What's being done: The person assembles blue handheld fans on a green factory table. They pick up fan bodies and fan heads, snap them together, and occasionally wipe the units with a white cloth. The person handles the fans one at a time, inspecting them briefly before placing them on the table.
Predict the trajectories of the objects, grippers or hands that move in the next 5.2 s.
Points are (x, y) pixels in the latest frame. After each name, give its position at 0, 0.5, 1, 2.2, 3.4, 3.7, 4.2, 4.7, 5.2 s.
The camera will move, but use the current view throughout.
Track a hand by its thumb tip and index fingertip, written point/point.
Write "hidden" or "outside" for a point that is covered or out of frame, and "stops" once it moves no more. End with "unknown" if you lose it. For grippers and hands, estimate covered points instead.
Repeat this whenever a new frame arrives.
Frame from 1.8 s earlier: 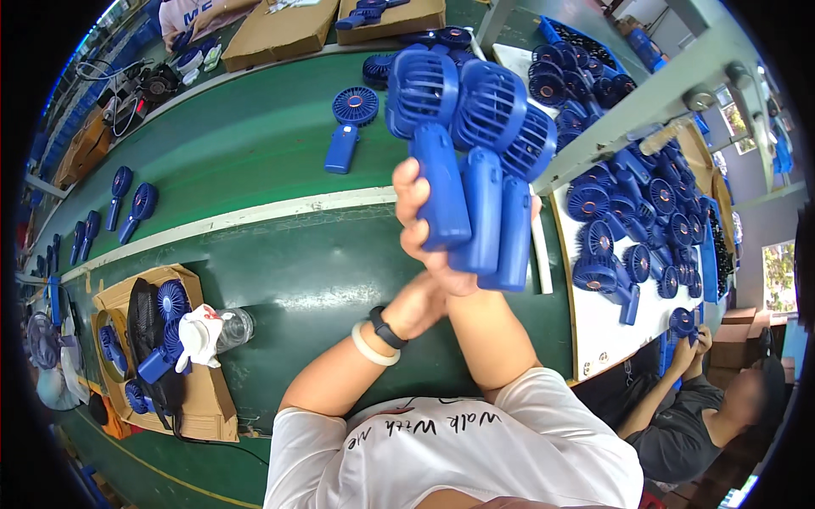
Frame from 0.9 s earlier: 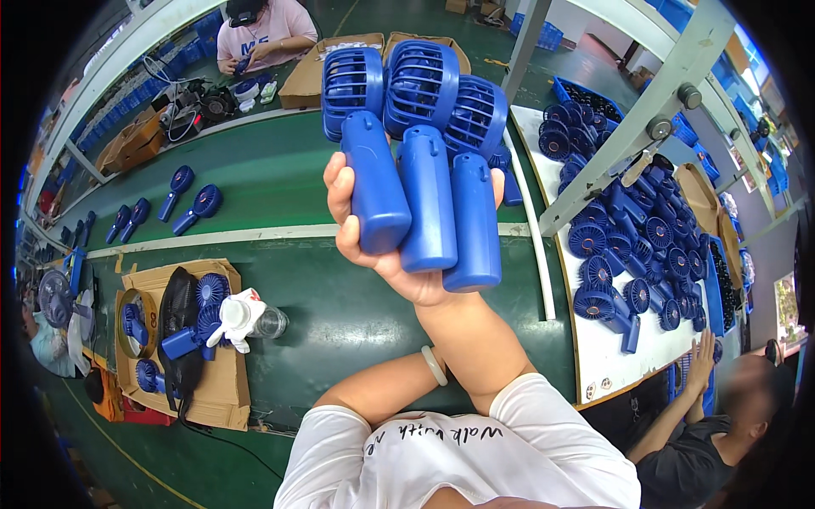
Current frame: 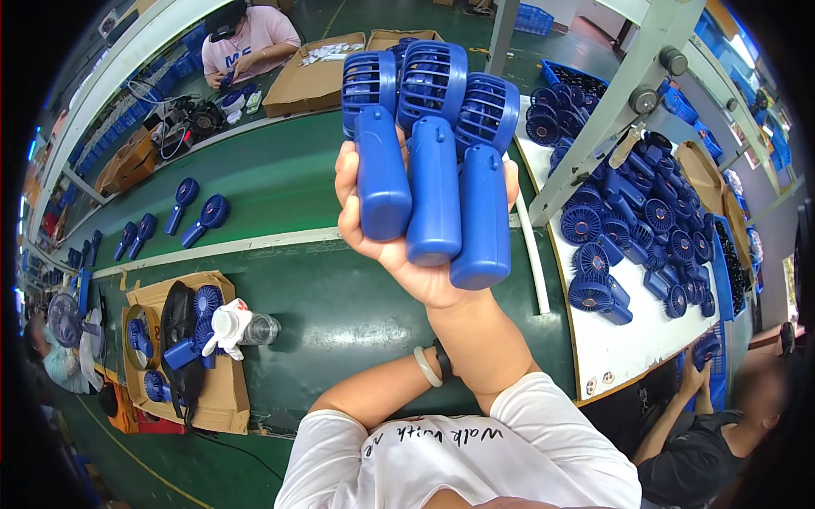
bunch of three blue fans: (428, 155) (574, 231) (638, 315) hidden hidden hidden hidden hidden hidden
blue handheld fan: (364, 162) (364, 162) (441, 154) (330, 202) (332, 208) (323, 202) (303, 205) (338, 210) (334, 216)
blue handheld fan: (403, 119) (403, 119) (403, 119) (403, 119) (369, 154) (374, 180) (424, 196) (420, 201) (421, 215)
left hand: (501, 336)/(508, 338) (507, 349)/(508, 352) (446, 197)/(428, 170) (397, 262)/(390, 242) (387, 259)/(383, 240) (383, 256)/(385, 241) (378, 253)/(378, 236) (375, 256)/(372, 241) (380, 261)/(355, 242)
right hand: (520, 155)/(414, 123) (641, 287)/(560, 221) (662, 311)/(655, 313) (427, 179)/(426, 164) (364, 161)/(378, 131) (385, 178)/(386, 161) (425, 235)/(414, 224) (449, 216)/(415, 214) (418, 243)/(418, 226)

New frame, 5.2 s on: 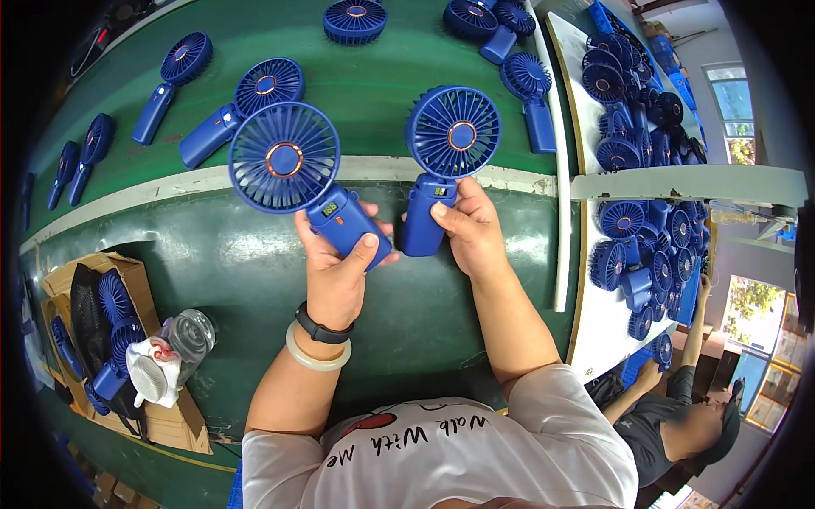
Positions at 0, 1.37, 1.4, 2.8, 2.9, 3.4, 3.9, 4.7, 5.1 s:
blue handheld fan: (306, 182) (330, 199) (330, 198) (333, 200) (333, 200) (333, 199) (324, 196) (320, 197) (314, 199)
blue handheld fan: (446, 162) (442, 164) (443, 163) (432, 180) (432, 180) (429, 160) outside outside outside
blue handheld fan: (248, 104) (248, 104) (248, 104) (248, 104) (248, 104) (248, 104) (248, 104) (487, 104) (470, 110)
left hand: (373, 235)/(327, 192) (396, 256)/(380, 228) (396, 256)/(380, 227) (398, 262)/(381, 228) (397, 263)/(379, 226) (399, 260)/(379, 219) (389, 251)/(367, 216) (387, 252)/(365, 217) (379, 251)/(358, 216)
right hand: (433, 206)/(430, 172) (433, 205)/(428, 173) (433, 205)/(429, 173) (427, 230)/(424, 176) (428, 230)/(425, 176) (418, 228)/(420, 170) outside (480, 144)/(508, 122) (526, 152)/(456, 133)

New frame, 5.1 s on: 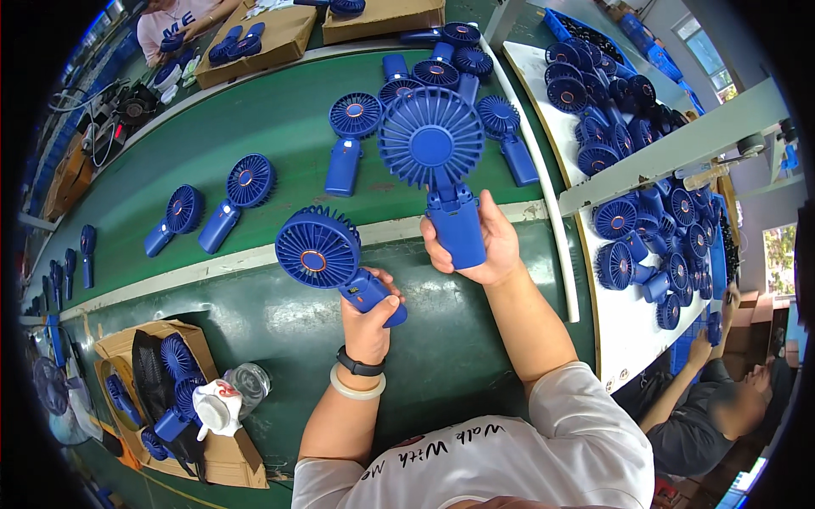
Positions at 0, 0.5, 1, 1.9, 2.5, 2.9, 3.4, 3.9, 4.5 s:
blue handheld fan: (336, 265) (331, 268) (330, 266) (328, 270) (326, 268) (327, 268) (315, 271) stops
blue handheld fan: (439, 169) (427, 192) (437, 192) (366, 230) (361, 232) (364, 231) (349, 229) (355, 233) (357, 238)
blue handheld fan: (350, 136) (350, 136) (350, 136) (371, 132) (413, 163) (439, 153) (415, 177) (407, 178) (395, 190)
left hand: (396, 298)/(374, 273) (391, 301)/(369, 274) (392, 302)/(369, 273) (389, 307)/(363, 258) (379, 308)/(362, 262) (378, 306)/(367, 264) (367, 306)/(349, 262) (375, 311)/(356, 259) (371, 317)/(359, 247)
right hand: (490, 191)/(431, 192) (417, 233)/(409, 213) (422, 232)/(413, 204) (385, 168)/(401, 147) (470, 184)/(414, 187) (479, 183)/(429, 178) (431, 214)/(413, 190) (421, 220)/(414, 191) (407, 227)/(403, 208)

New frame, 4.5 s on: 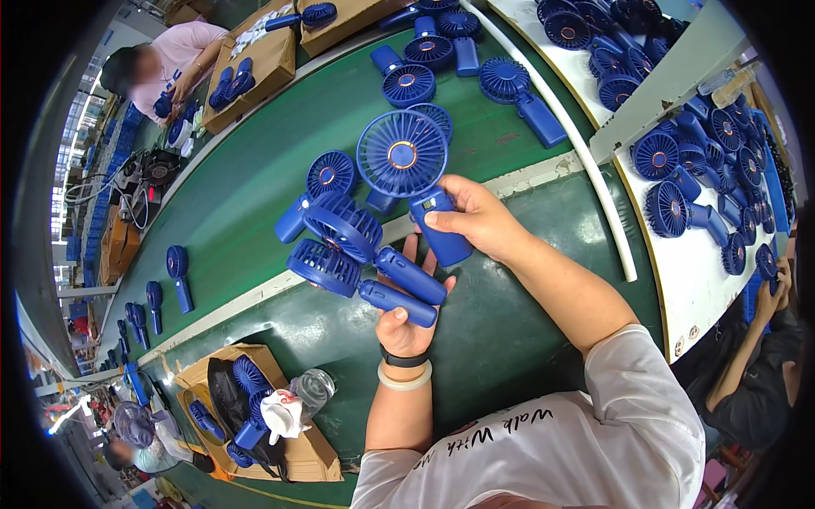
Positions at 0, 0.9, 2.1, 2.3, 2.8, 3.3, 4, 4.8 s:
blue handheld fan: (352, 280) (359, 281) (703, 211) hidden hidden hidden hidden hidden
blue handheld fan: (321, 188) (321, 188) (386, 170) (440, 246) (396, 246) (374, 231) (373, 238) (373, 253)
blue handheld fan: (404, 79) (404, 79) (404, 79) (404, 79) (404, 79) (412, 86) (355, 152) (397, 201)
left hand: (407, 312)/(388, 245) (424, 305)/(395, 249) (374, 208)/(384, 196) (457, 285)/(448, 240) (387, 269)/(428, 239) (384, 268)/(426, 242) (429, 269)/(415, 248) (423, 273)/(402, 242)
right hand: (426, 216)/(420, 197) (425, 214)/(417, 192) (728, 222)/(715, 220) (719, 233)/(723, 231) (608, 230)/(609, 214) (425, 99)/(429, 70) (394, 187)/(383, 143) (495, 183)/(434, 196)

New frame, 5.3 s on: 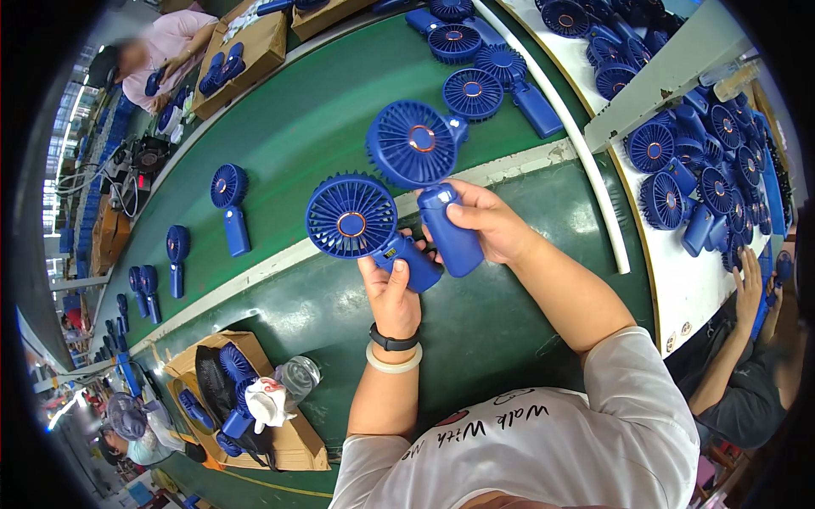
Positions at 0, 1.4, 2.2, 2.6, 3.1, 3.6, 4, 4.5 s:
blue handheld fan: (466, 107) (412, 93) (434, 159) (435, 159) (433, 158) (442, 168) stops
blue handheld fan: (368, 230) (359, 248) (354, 244) (348, 248) (349, 246) (350, 246) (354, 245) (369, 245)
blue handheld fan: (424, 176) (366, 202) (360, 203) (366, 206) (366, 206) (369, 205) (372, 204) (389, 202)
left hand: (403, 260)/(372, 226) (433, 275)/(393, 229) (426, 274)/(387, 228) (416, 287)/(380, 227) (413, 286)/(379, 227) (414, 285)/(385, 228) (421, 283)/(387, 226) (439, 282)/(412, 230)
right hand: (449, 207)/(422, 195) (387, 162)/(396, 143) (495, 169)/(440, 185) (495, 162)/(442, 192) (487, 167)/(438, 190) (450, 205)/(441, 179) stops

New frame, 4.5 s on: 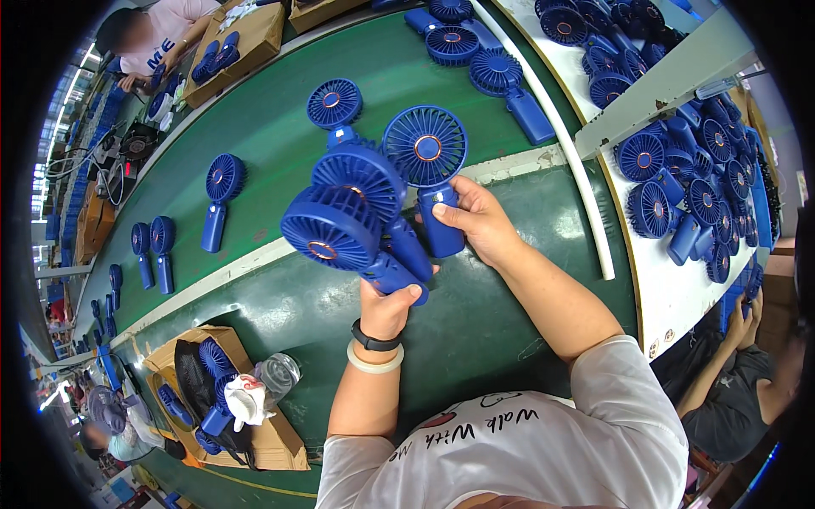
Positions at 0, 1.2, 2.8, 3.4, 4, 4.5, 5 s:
blue handheld fan: (429, 171) (704, 295) hidden hidden hidden hidden hidden
blue handheld fan: (352, 244) (687, 238) hidden hidden hidden hidden hidden
blue handheld fan: (373, 201) (696, 258) hidden hidden hidden hidden hidden
blue handheld fan: (336, 116) (336, 116) (450, 137) (407, 224) (395, 229) (392, 232) (405, 225)
blue handheld fan: (222, 195) (222, 195) (222, 195) (222, 195) (222, 195) (386, 101) (423, 226)
left hand: (421, 283)/(395, 230) (407, 250)/(403, 229) (424, 197)/(429, 170) (448, 290)/(415, 239) (404, 267)/(386, 236) (405, 268)/(389, 242) (416, 265)/(398, 243)
right hand: (433, 209)/(425, 182) (696, 309)/(677, 268) (615, 287)/(614, 273) (506, 310)/(496, 298) (356, 186)/(339, 161) (405, 128)/(408, 90) (511, 202)/(472, 178)

